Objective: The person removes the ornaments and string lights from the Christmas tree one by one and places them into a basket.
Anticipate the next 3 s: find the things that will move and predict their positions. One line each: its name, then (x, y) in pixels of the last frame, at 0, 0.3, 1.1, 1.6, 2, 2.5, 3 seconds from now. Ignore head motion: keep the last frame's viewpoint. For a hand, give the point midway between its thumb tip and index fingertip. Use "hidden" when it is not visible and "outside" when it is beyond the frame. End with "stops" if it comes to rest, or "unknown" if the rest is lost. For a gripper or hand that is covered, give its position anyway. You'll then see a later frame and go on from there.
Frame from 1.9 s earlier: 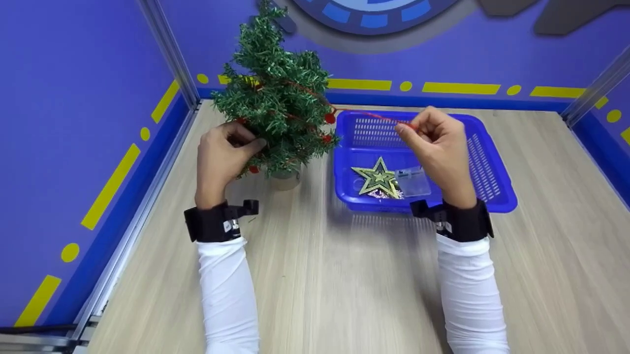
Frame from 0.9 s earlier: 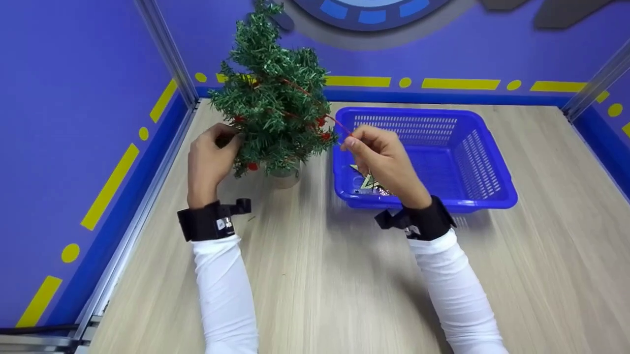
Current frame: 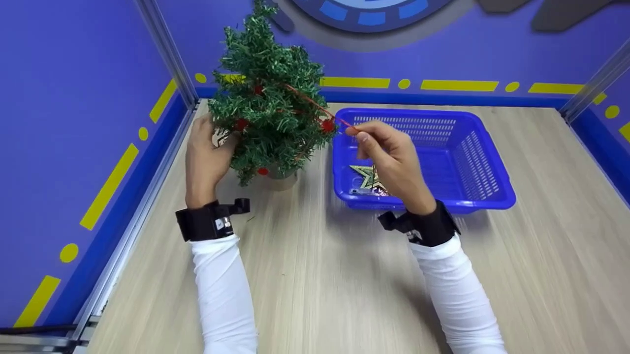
red string lights: (315, 106) (314, 108) (309, 109) (309, 111) (309, 111) (301, 118) (288, 122)
left hand: (233, 127) (231, 131) (211, 120) (232, 128) (222, 131) (216, 107) (222, 110)
right hand: (357, 140) (353, 146) (349, 146) (352, 148) (354, 147) (341, 158) (319, 169)

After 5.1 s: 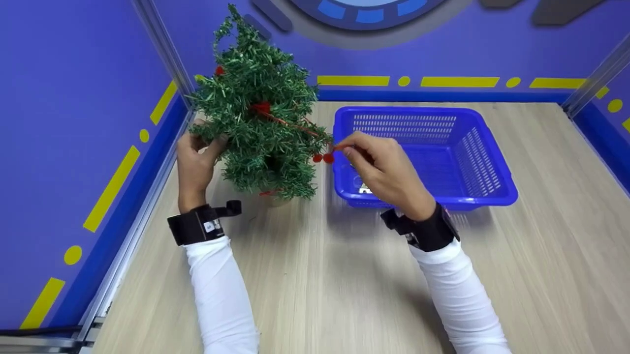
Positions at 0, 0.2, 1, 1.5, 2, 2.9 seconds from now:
left hand: (226, 140) (226, 139) (222, 142) (210, 131) (222, 153) (228, 154)
right hand: (345, 153) (355, 152) (341, 150) (342, 151) (340, 160) (347, 138)

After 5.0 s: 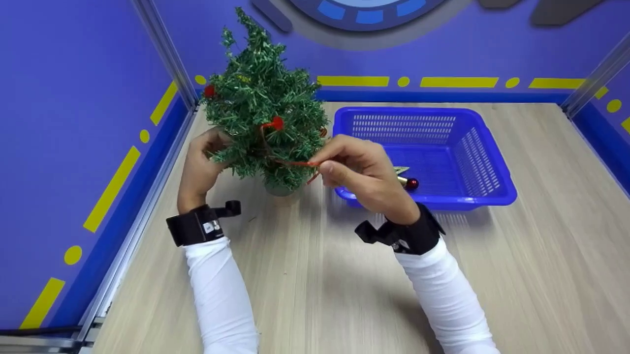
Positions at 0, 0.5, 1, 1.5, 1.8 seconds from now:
red string lights: (279, 157) (310, 136) (312, 141) stops
left hand: (238, 153) (228, 139) (241, 143) (234, 129) (235, 141)
right hand: (320, 172) (358, 143) (357, 143) (358, 144) (362, 141)

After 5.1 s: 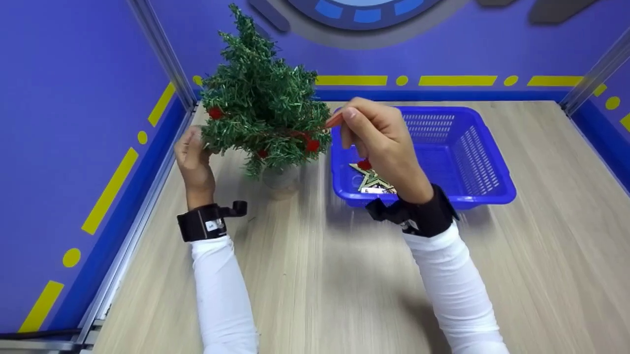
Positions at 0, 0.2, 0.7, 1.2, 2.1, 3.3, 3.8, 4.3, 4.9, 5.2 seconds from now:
small green Christmas tree: (263, 104) (263, 105) (263, 105) (263, 105) (263, 105) (260, 107) (258, 107) (258, 108) (250, 109) (249, 109)
red string lights: (307, 137) (306, 140) (311, 144) (313, 144) (319, 143) (298, 187) (303, 186) (324, 142) (325, 135) (325, 126)
left hand: (214, 138) (211, 125) (212, 129) (208, 132) (206, 125) (208, 136) (220, 135) (217, 141) (208, 134) (212, 132)
right hand: (341, 123) (342, 134) (345, 141) (350, 140) (355, 137) (325, 194) (337, 193) (368, 143) (374, 134) (379, 128)

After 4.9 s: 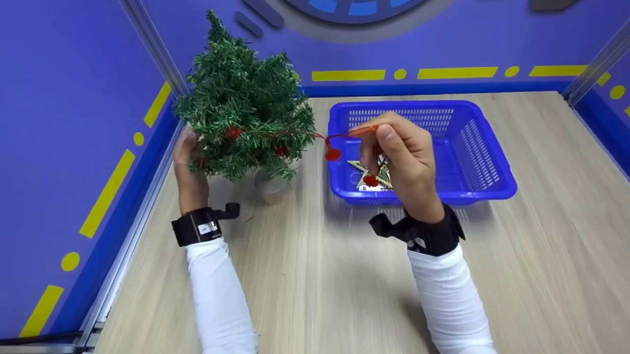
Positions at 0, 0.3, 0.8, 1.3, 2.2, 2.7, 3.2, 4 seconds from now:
red string lights: (319, 136) (319, 127) (321, 126) (323, 123) (321, 125) stops
right hand: (369, 134) (375, 128) (374, 126) (379, 125) (375, 128) (372, 127) (369, 128) (366, 129)

